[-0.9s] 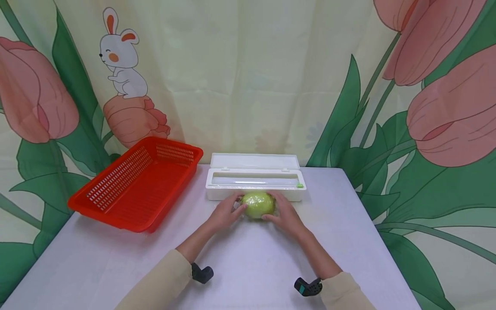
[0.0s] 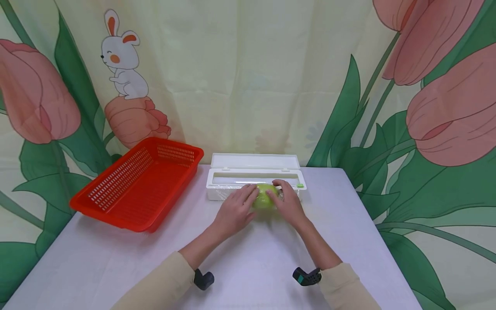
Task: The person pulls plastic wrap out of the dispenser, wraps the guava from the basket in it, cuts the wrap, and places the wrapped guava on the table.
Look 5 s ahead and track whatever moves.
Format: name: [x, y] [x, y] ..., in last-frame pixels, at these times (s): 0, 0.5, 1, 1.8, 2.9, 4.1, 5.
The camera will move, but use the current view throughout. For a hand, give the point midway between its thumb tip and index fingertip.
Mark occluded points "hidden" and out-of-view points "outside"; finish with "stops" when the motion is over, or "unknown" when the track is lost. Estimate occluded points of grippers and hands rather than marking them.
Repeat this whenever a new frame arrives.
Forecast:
green guava: [263, 195] [262, 190] [260, 184] [261, 178] [259, 174] [259, 168] [258, 167]
clear plastic wrap sheet: [263, 195] [262, 190] [260, 184] [261, 178] [259, 175] [259, 169] [258, 169]
left hand: [260, 202] [259, 192] [260, 184] [258, 180] [250, 177] [252, 169] [251, 169]
right hand: [272, 187] [271, 179] [264, 181] [264, 173] [270, 176] [272, 168] [271, 167]

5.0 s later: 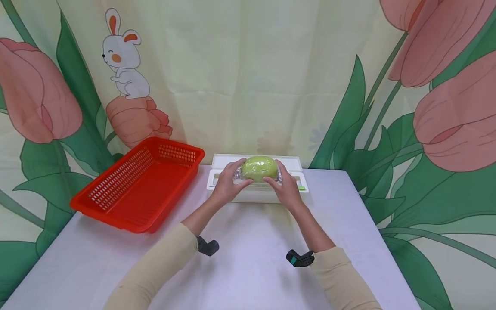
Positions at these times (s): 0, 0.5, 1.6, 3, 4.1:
green guava: [260, 169] [261, 169] [260, 169] [260, 175] [258, 180]
clear plastic wrap sheet: [260, 171] [261, 171] [260, 170] [260, 176] [258, 181]
right hand: [273, 169] [273, 170] [274, 169] [275, 173] [266, 180]

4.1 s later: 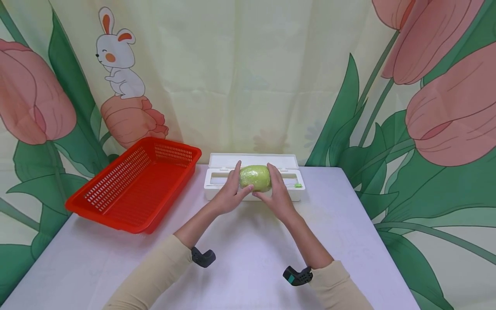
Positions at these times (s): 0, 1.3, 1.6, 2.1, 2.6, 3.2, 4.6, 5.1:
green guava: [255, 178] [254, 178] [254, 176] [256, 173] [255, 171] stops
clear plastic wrap sheet: [255, 179] [254, 178] [254, 176] [256, 174] stops
right hand: [263, 178] [266, 180] [266, 178] [269, 173] [269, 175] [268, 172] stops

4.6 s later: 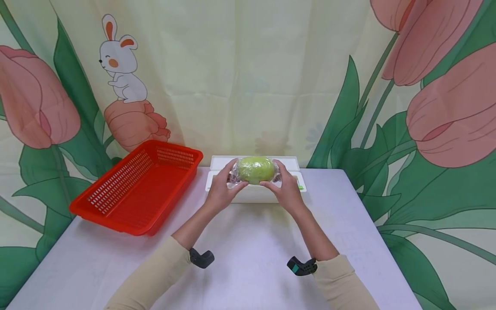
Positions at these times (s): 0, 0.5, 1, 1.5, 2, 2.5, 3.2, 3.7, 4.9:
green guava: [257, 170] [256, 170] [257, 171] [256, 171] [257, 170] [257, 170] [256, 173] [256, 177] [255, 181]
clear plastic wrap sheet: [257, 171] [256, 172] [257, 172] [256, 173] [257, 172] [257, 172] [257, 175] [258, 179] [255, 183]
left hand: [245, 172] [245, 172] [245, 173] [245, 173] [245, 174] [245, 173] [247, 178] [252, 179] [249, 184]

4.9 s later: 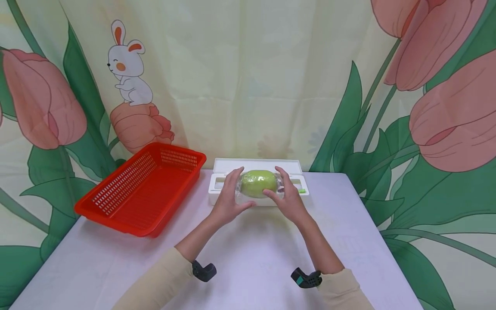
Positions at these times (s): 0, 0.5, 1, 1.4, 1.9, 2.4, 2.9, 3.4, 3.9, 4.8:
green guava: [258, 183] [258, 183] [257, 183] [257, 183] [257, 182] [255, 181] [256, 179] [257, 178] [257, 176] [257, 173]
clear plastic wrap sheet: [258, 185] [258, 185] [257, 185] [257, 185] [257, 184] [255, 182] [256, 181] [257, 180] [257, 177] [257, 175]
left hand: [252, 186] [253, 186] [252, 183] [249, 186] [249, 184] [248, 184] [247, 182] [247, 181] [248, 179] [248, 176]

